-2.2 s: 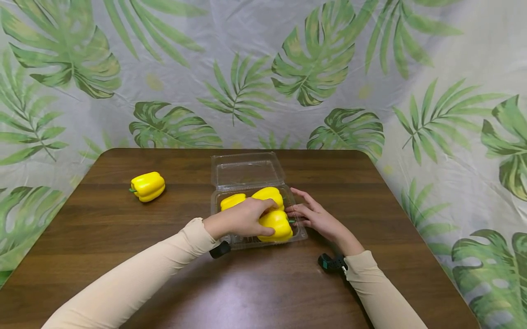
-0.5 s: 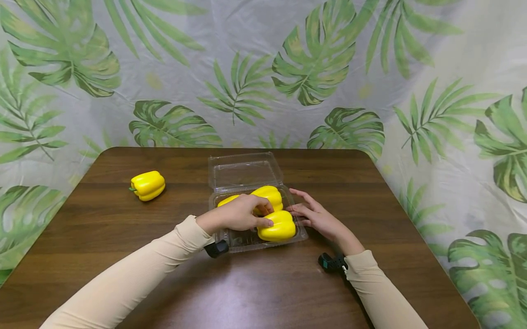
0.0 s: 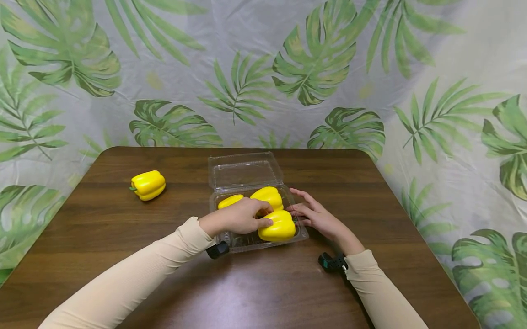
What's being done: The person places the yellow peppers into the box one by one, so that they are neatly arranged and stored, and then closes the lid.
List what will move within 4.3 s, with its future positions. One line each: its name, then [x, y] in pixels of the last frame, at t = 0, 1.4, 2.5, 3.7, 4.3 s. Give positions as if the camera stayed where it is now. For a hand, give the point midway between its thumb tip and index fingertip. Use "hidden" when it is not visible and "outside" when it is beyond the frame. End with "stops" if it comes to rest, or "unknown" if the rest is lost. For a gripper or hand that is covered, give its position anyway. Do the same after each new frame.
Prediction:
left hand: [275, 218] [273, 225] [264, 210] [179, 180] [154, 181]

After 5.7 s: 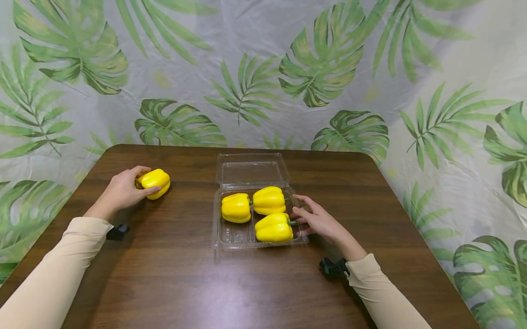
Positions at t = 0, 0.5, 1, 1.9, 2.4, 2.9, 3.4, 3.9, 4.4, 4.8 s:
yellow bell pepper: [154, 184] [157, 185] [163, 186] [163, 186] [168, 187] [172, 190] [180, 189] [189, 187] [204, 188] [218, 197]
left hand: [161, 178] [159, 179] [163, 183] [170, 183] [173, 184] [179, 186] [186, 186] [194, 184] [208, 187] [223, 195]

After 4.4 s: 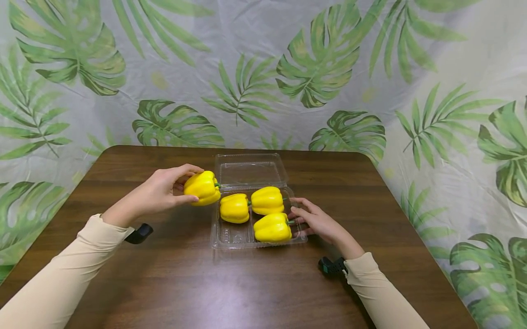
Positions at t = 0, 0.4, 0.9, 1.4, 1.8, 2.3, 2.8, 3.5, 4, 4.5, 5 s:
yellow bell pepper: [202, 188] [216, 197] [233, 215] [236, 225] stops
left hand: [206, 188] [221, 196] [236, 211] [241, 221] [242, 223] [243, 225] [242, 226] [228, 193] [215, 176] [219, 179] [223, 181]

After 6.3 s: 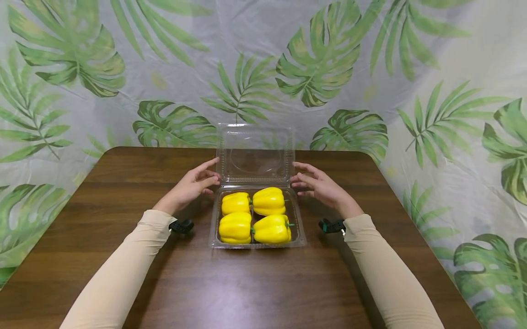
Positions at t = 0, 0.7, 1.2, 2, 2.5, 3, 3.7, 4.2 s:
clear plastic clamshell box: [257, 194] [257, 195] [256, 201] [255, 212] [255, 209] stops
left hand: [222, 168] [218, 160] [210, 169] [214, 205] [216, 212] [220, 215] stops
right hand: [298, 169] [303, 162] [304, 173] [305, 201] [303, 205] [302, 207] [299, 211] [299, 212]

